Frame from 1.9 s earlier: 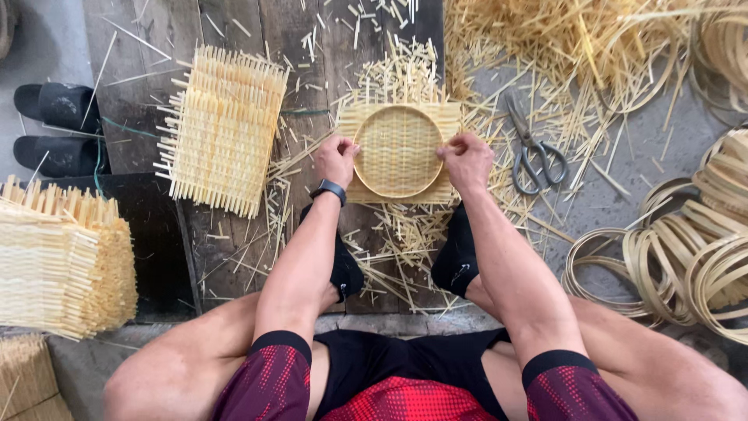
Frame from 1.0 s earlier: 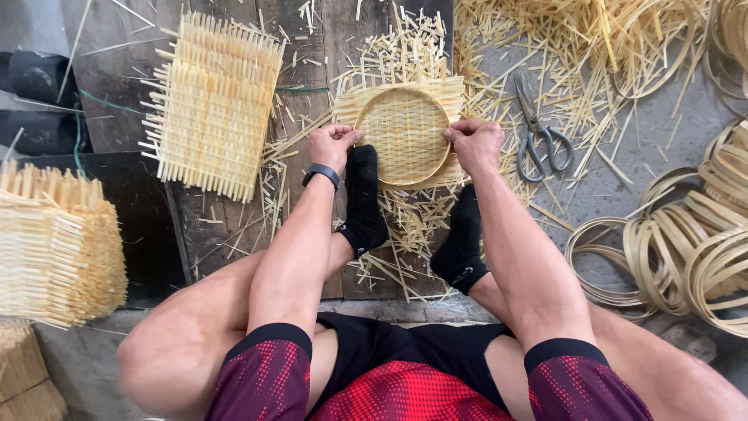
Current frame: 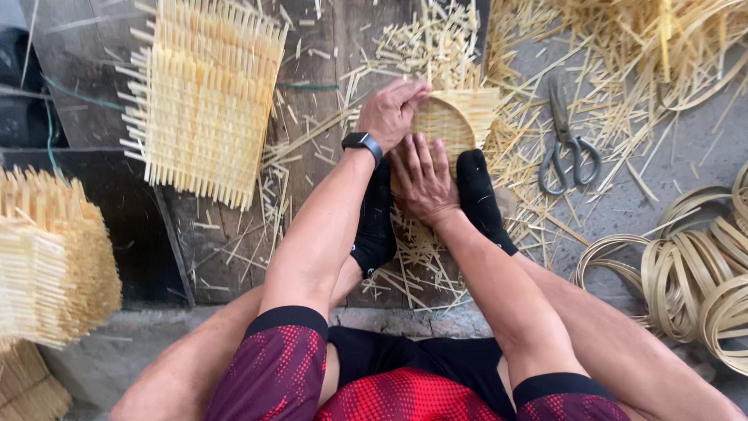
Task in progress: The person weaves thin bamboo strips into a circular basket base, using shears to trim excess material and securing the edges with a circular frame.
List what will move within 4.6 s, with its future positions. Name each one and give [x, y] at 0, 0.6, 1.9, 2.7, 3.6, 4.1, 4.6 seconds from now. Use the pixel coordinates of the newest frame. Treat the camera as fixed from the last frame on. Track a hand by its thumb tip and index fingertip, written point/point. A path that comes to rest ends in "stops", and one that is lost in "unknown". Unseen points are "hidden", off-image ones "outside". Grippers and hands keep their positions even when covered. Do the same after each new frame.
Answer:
metal shears: [565, 137] [565, 137] [581, 158] [559, 177] [510, 170] [513, 162] [506, 157]
round wooden mold: hidden hidden [474, 181] [461, 150] [446, 167] [479, 177] [473, 178]
woven bamboo mat: [435, 134] [428, 151] [414, 156] [448, 94] [412, 205] [472, 117] [486, 114]
bamboo hoop: [430, 146] [429, 150] [473, 181] [461, 150] [446, 165] [478, 176] [473, 178]
left hand: [422, 98]/[430, 89] [428, 88]/[429, 86] [461, 210]/[487, 176] [494, 157]/[474, 112] [447, 136]/[443, 103] [494, 199]/[486, 143] [475, 212]/[497, 150]
right hand: [400, 177]/[394, 145] [447, 96]/[445, 95] [565, 192]/[596, 175] [566, 211]/[581, 201] [527, 203]/[557, 193] [534, 192]/[567, 174] [541, 185]/[556, 171]

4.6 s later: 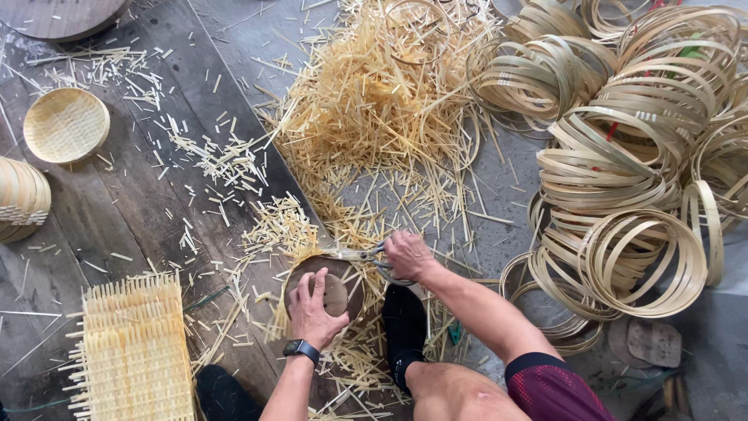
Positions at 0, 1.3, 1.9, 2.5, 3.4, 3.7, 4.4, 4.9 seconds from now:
metal shears: [367, 255] [365, 255] [359, 257] [355, 263] [356, 262] [357, 265] [397, 230] [388, 236]
round wooden mold: [324, 294] [318, 293] [310, 299] [313, 304] [308, 309] [313, 311] [317, 316] [317, 316]
woven bamboo mat: [306, 250] [287, 264] [285, 266] [295, 266] hidden hidden hidden hidden
bamboo hoop: [324, 294] [318, 293] [310, 299] [313, 304] [308, 309] [313, 311] stops
left hand: [347, 314]/[323, 267] [334, 322]/[327, 276] [337, 311]/[310, 274] [331, 330]/[335, 292] [336, 320]/[326, 285] [335, 337]/[339, 302] [285, 287]/[280, 286] [295, 275]/[291, 281]
right hand: [393, 259]/[393, 243] [378, 260]/[384, 248] [382, 255]/[388, 247] [370, 269]/[380, 244] [370, 275]/[382, 249] [379, 264]/[387, 254] [401, 243]/[419, 251] [345, 285]/[348, 273]

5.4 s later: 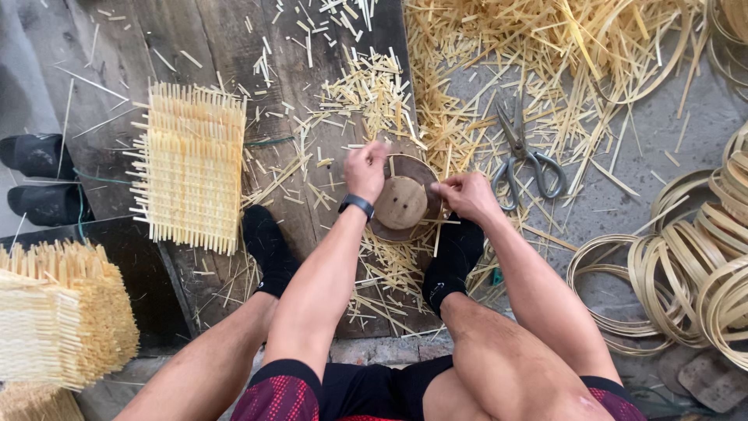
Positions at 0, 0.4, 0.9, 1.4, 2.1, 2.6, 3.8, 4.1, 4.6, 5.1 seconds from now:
round wooden mold: [401, 200] [399, 198] [388, 177] [406, 190] [465, 201] [488, 224] hidden hidden hidden hidden
woven bamboo mat: hidden hidden hidden [392, 180] [349, 167] [231, 27] [200, 62] stops
bamboo hoop: [401, 198] [398, 197] [388, 177] [396, 182] [350, 167] [231, 27] [200, 62] stops
woven bamboo mat: hidden hidden hidden hidden hidden hidden [332, 153] [374, 174] [371, 172] [378, 170]
left hand: [387, 148]/[378, 150] [362, 199]/[360, 194] [375, 213]/[378, 210] [383, 216]/[379, 189] [312, 155]/[317, 159] [248, 63]/[255, 64] [346, 217]/[353, 199] [367, 218]/[356, 195] [318, 192]/[295, 169] [357, 213]/[385, 185]
right hand: [437, 188]/[444, 190] [435, 201]/[440, 205] [420, 199]/[420, 205] [406, 199]/[428, 177] [490, 213]/[471, 185] [517, 241]/[503, 212] [434, 183]/[416, 174] [402, 189]/[408, 175] [399, 186]/[404, 177] [421, 191]/[438, 173]

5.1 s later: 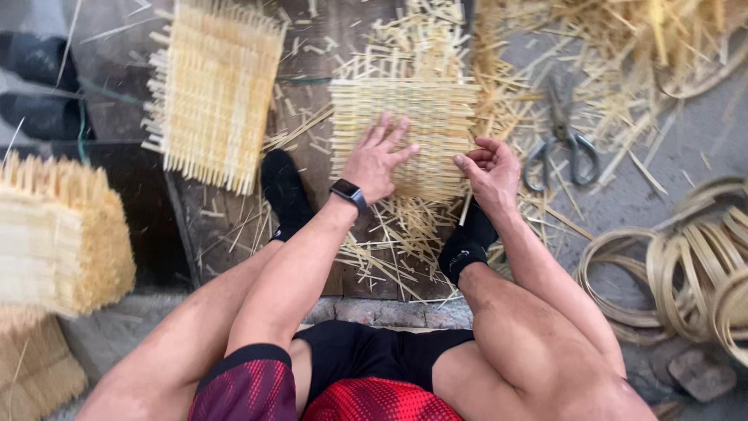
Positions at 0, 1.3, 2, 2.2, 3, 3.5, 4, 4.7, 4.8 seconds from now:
woven bamboo mat: [403, 138] [415, 156] stops
bamboo hoop: hidden [597, 266] [472, 311] [478, 289] [441, 216] [439, 167] [430, 176] [413, 147] [411, 147]
left hand: [384, 176]/[417, 149] [513, 210]/[534, 173] [429, 171]/[437, 235] [412, 173]/[422, 227] [382, 136]/[374, 165] [355, 131]/[370, 158] [346, 137]/[364, 147] [367, 145]/[361, 141] [366, 147]/[360, 143]
right hand: [457, 157]/[474, 142] [685, 325]/[691, 310] [440, 248]/[443, 225] [436, 232]/[446, 222] [519, 139]/[520, 178] [538, 126]/[500, 157] [505, 131]/[492, 134] [460, 142]/[463, 136] [457, 140]/[463, 135]

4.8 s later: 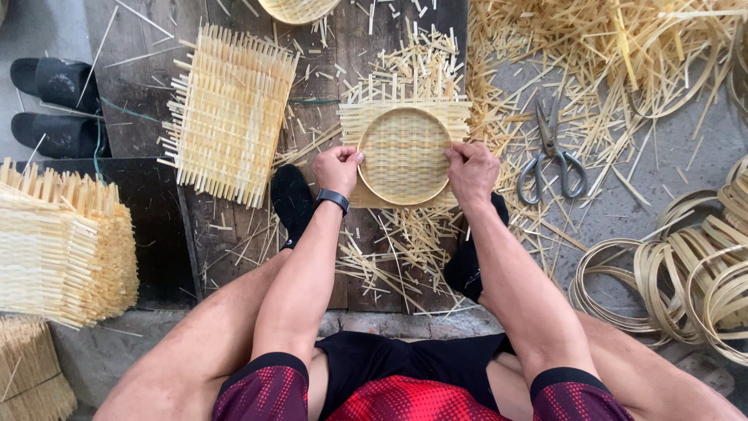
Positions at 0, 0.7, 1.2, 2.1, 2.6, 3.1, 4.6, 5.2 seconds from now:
metal shears: [550, 150] [550, 150] [550, 150] [550, 150] [550, 150] [550, 150] [514, 183] [458, 172]
woven bamboo mat: [404, 153] [404, 153] [404, 153] [408, 150] [403, 148] [405, 151] [419, 127] [421, 120]
bamboo hoop: [404, 156] [404, 153] [408, 163] [412, 161] [408, 160] [406, 163] [407, 176] [409, 168]
left hand: [360, 154]/[354, 151] [361, 152]/[356, 148] [363, 159]/[359, 151] [407, 125]/[405, 110] [407, 119]/[407, 113] [401, 113]/[400, 121] [419, 194]/[426, 152] [433, 181]/[415, 141]
right hand: [449, 150]/[453, 146] [448, 146]/[454, 142] [451, 161]/[458, 154] [379, 211]/[383, 156] [402, 168]/[406, 135] [420, 116]/[414, 122] [511, 213]/[533, 194] [466, 187]/[495, 175]

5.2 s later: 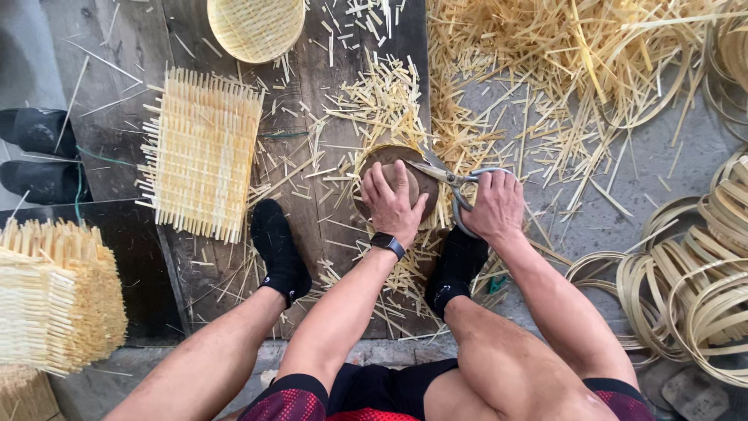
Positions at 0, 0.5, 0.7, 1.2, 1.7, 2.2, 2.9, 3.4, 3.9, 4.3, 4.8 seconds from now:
metal shears: [456, 181] [459, 173] [475, 176] [478, 174] [477, 175] [483, 169] [463, 167] [464, 169] [465, 168] [460, 166] [458, 174]
round wooden mold: [399, 185] [403, 187] [403, 191] [402, 191] [410, 190] [403, 187] [407, 187] [408, 192] [407, 192] [408, 194] [411, 203]
woven bamboo mat: [394, 141] [402, 144] [400, 149] [401, 148] [396, 150] [387, 146] [389, 145] [400, 144] [421, 151] hidden hidden
bamboo hoop: [397, 185] [403, 187] [403, 191] [402, 191] [410, 190] [403, 187] [407, 187] [408, 192] [407, 192] [408, 194] [411, 203]
left hand: [425, 195]/[399, 159] [421, 207]/[417, 165] [417, 213]/[426, 170] [431, 203]/[386, 160] [424, 216]/[417, 163] [429, 206]/[413, 156] [426, 215]/[427, 165] [409, 232]/[441, 194] [418, 225]/[434, 189] [418, 230]/[435, 202] [426, 235]/[428, 234]
right hand: [461, 197]/[491, 183] [481, 187]/[497, 177] [500, 185]/[509, 179] [484, 192]/[510, 178] [498, 184]/[510, 177] [495, 183]/[516, 171] [486, 181]/[497, 167] [487, 180]/[502, 170] [494, 176]/[506, 172] [472, 186]/[496, 164] [479, 189]/[492, 166]

